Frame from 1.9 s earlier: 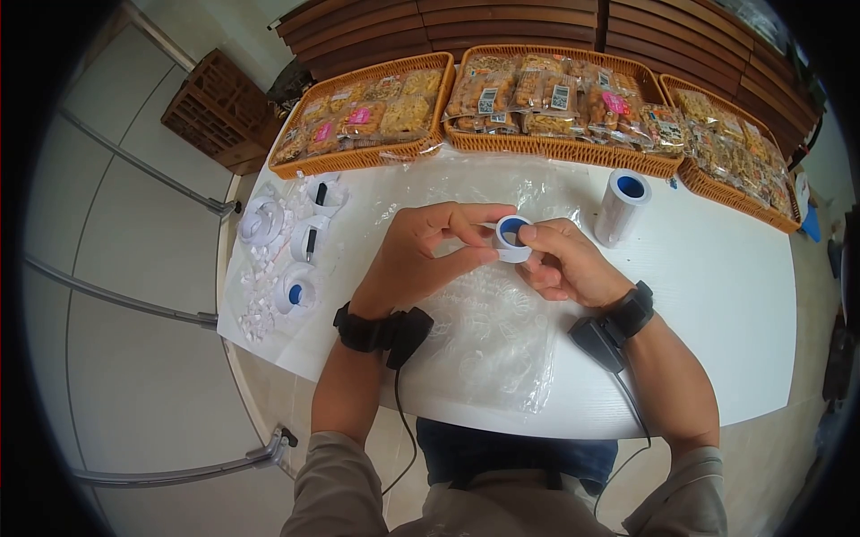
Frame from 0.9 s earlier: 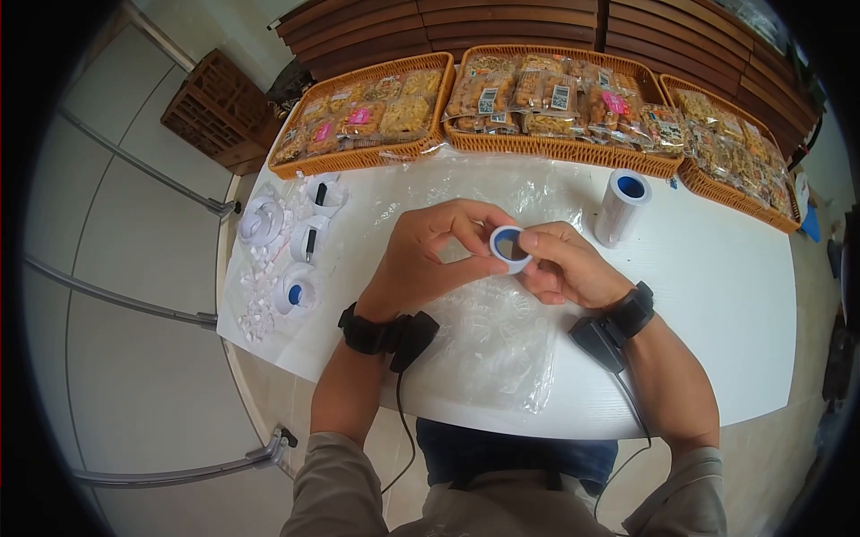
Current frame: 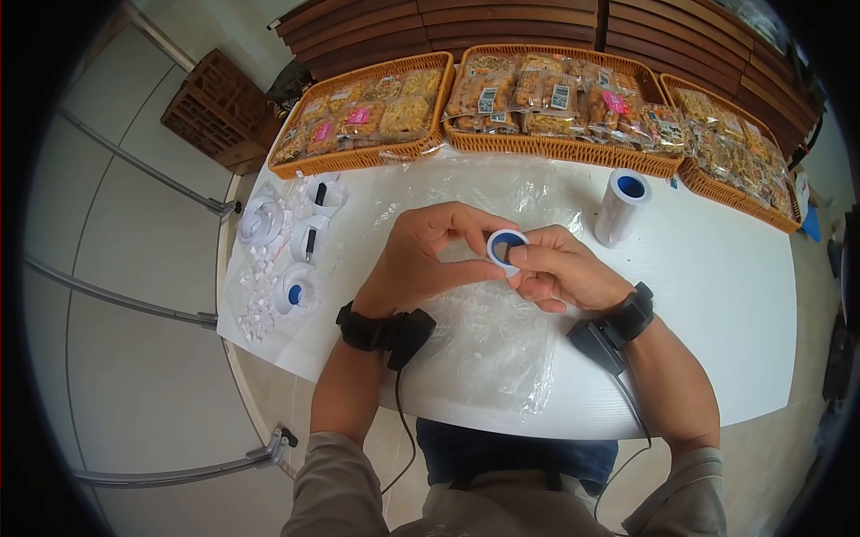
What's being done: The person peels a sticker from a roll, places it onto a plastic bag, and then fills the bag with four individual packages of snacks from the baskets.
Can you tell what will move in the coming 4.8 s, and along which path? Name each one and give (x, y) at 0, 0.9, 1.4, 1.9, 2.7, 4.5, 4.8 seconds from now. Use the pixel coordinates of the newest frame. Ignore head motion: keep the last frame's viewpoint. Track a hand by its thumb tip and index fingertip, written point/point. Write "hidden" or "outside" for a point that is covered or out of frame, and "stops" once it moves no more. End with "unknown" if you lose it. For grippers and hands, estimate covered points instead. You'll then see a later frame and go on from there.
small white label roll with blue core: (508, 251) (496, 237) stops
curled white label strip: (262, 219) (262, 219) (262, 219) (262, 219) (262, 219) (269, 184) (266, 207)
left hand: (493, 275)/(485, 251) (499, 267)/(502, 220) (496, 268)/(497, 219) (496, 266)/(494, 206) (497, 263)/(494, 211) (255, 188)/(273, 189) (260, 216)/(261, 204)
right hand: (509, 249)/(513, 286) (503, 234)/(496, 275) (501, 236)/(503, 274) (497, 235)/(503, 268) (505, 234)/(507, 267) (501, 238)/(513, 271) unknown

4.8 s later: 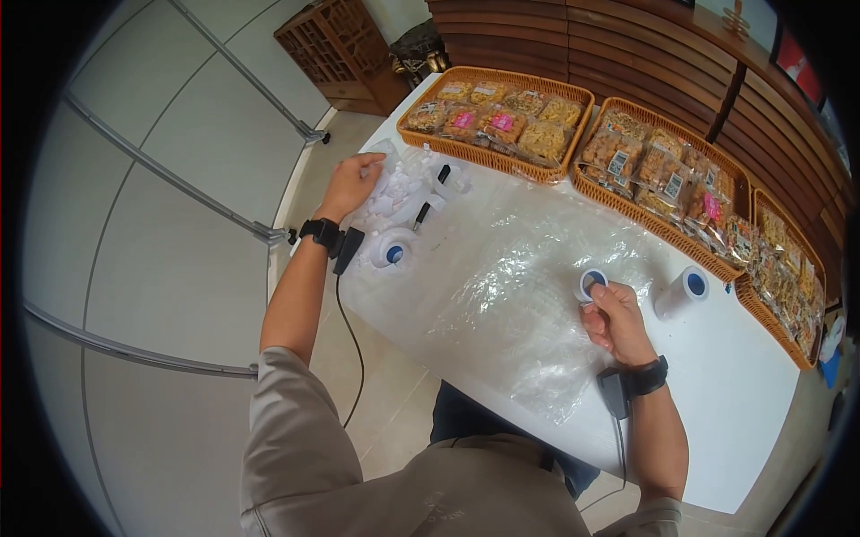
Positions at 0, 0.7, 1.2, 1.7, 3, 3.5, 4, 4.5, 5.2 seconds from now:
small white label roll with blue core: (591, 284) (591, 284) (591, 285) (604, 273) (605, 268) (602, 270) (596, 275) (595, 271) (590, 270)
curled white label strip: (387, 164) (360, 159) (375, 117) (553, 241) (563, 233) (557, 237) (562, 272) stops
left hand: (382, 172)/(384, 160) (357, 156)/(356, 171) (377, 143)/(390, 134) (543, 251)/(534, 246) (578, 288)/(582, 278) (578, 289)/(579, 277) (578, 288)/(605, 256) (580, 286)/(602, 256) (577, 286)/(592, 257)

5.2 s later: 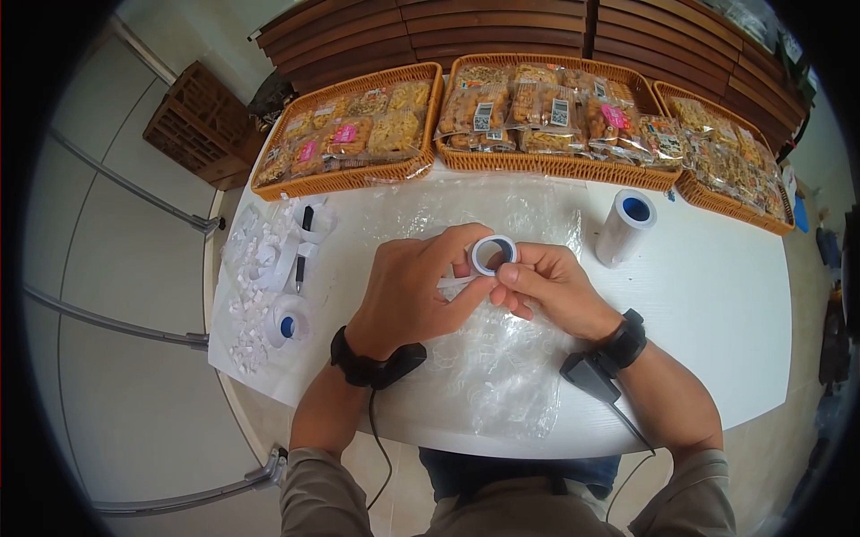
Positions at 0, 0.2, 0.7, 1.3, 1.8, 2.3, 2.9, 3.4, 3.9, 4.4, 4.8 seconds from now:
small white label roll with blue core: (493, 255) (492, 262) (486, 282) (477, 261) (482, 266) (476, 255) (502, 268) (501, 268) (500, 267) (494, 284) (493, 288)
left hand: (486, 281)/(487, 239) (488, 289)/(484, 247) (487, 303)/(491, 267) (481, 284)/(483, 244) (490, 289)/(488, 251) (482, 272)/(475, 239) (489, 296)/(489, 265) (485, 318)/(483, 313) (468, 308)/(472, 306) (479, 310)/(472, 296) (484, 315)/(496, 267)
right hand: (501, 270)/(488, 281) (501, 275)/(488, 289) (499, 297)/(491, 311) (503, 290)/(496, 235) (509, 277)/(501, 245) (503, 262)/(489, 254) (508, 264)/(513, 268) (511, 266)/(518, 267) (511, 265)/(519, 267) (506, 282)/(512, 276) (503, 286)/(505, 273)

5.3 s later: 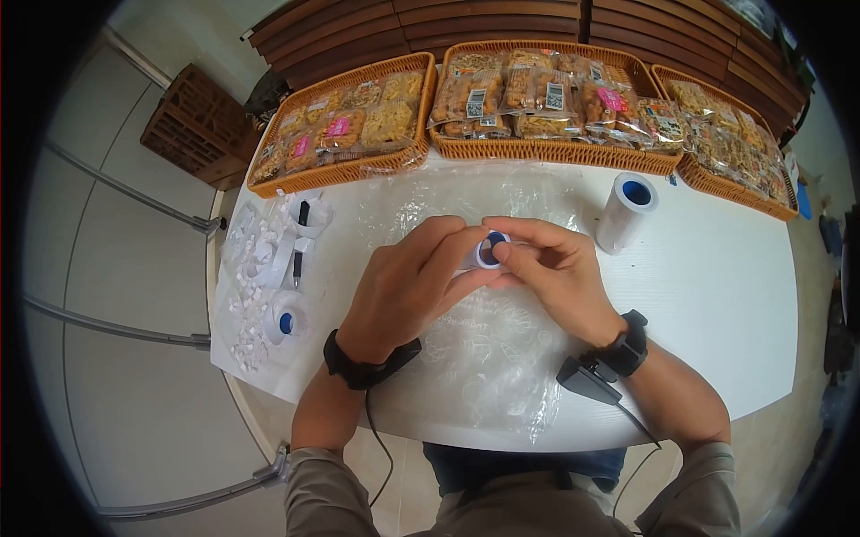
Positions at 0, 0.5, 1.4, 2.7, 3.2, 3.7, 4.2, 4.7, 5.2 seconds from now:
small white label roll with blue core: (492, 250) (483, 274) (482, 303) (500, 304) (504, 313) (510, 334) (522, 353) (503, 295) (485, 263)
curled white label strip: (465, 264) (430, 283) (427, 287) (429, 294) (434, 297) (449, 308) (462, 331) (444, 293) (429, 275)
left hand: (485, 277)/(482, 234) (468, 299)/(458, 271) (463, 328)/(476, 252) (468, 308)/(476, 292) (468, 317)/(474, 302) (479, 343)/(494, 306) (496, 368)/(511, 333) (475, 316)/(490, 273) (458, 290)/(468, 242)
right hand: (500, 252)/(485, 225) (492, 271)/(472, 250) (486, 293)/(476, 273) (500, 286)/(486, 280) (500, 298)/(486, 292) (502, 328)/(512, 310) (504, 346)/(518, 316) (507, 272)/(499, 277) (507, 262)/(484, 280)

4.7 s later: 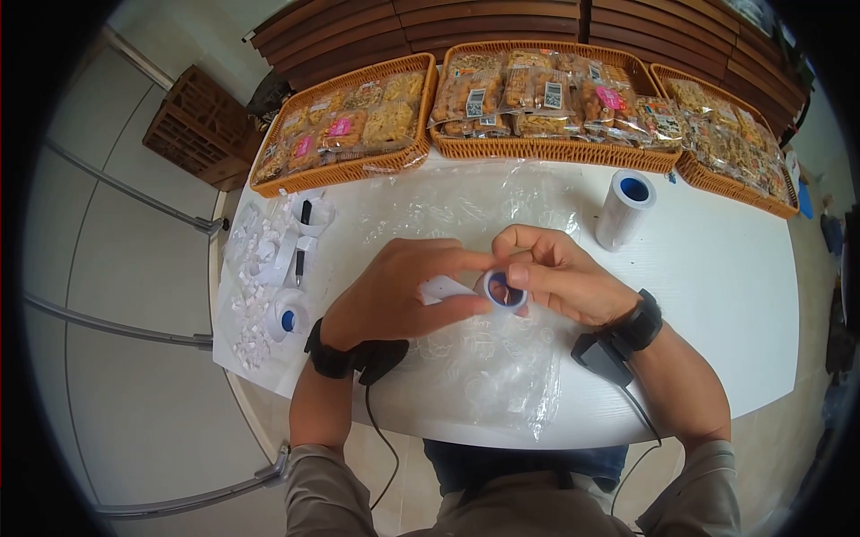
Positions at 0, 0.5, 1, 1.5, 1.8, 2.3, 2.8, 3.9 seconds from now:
small white label roll with blue core: (504, 290) (486, 259) (488, 276) (488, 257) (489, 266) (492, 285) (489, 257) (487, 271)
curled white label strip: (445, 289) (431, 271) (433, 281) (436, 269) (435, 274) (435, 288) (440, 273) (432, 281)
left hand: (476, 311)/(491, 268) (459, 285)/(468, 238) (468, 304)/(477, 252) (472, 288)/(476, 236) (470, 298)/(474, 247) (474, 312)/(484, 265) (475, 287)/(478, 238) (476, 302)/(477, 252)
right hand: (508, 266)/(500, 272) (507, 257)/(485, 276) (504, 278)/(488, 292) (500, 260)/(479, 255) (500, 270)/(484, 264) (505, 293)/(492, 289) (499, 265)/(480, 262) (502, 273)/(492, 286)

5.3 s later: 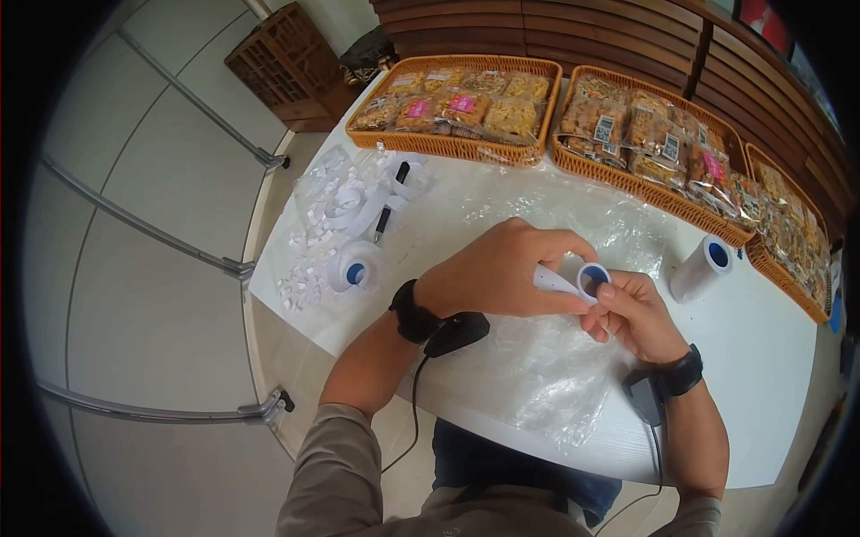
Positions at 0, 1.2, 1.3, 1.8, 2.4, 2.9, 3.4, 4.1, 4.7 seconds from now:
left hand: (576, 308)/(590, 265) (579, 297)/(600, 254) (579, 294)/(599, 249) (578, 303)/(598, 259) (572, 314)/(603, 268) (577, 307)/(593, 264) (575, 313)/(592, 269) (572, 311)/(597, 266) (573, 298)/(583, 265)

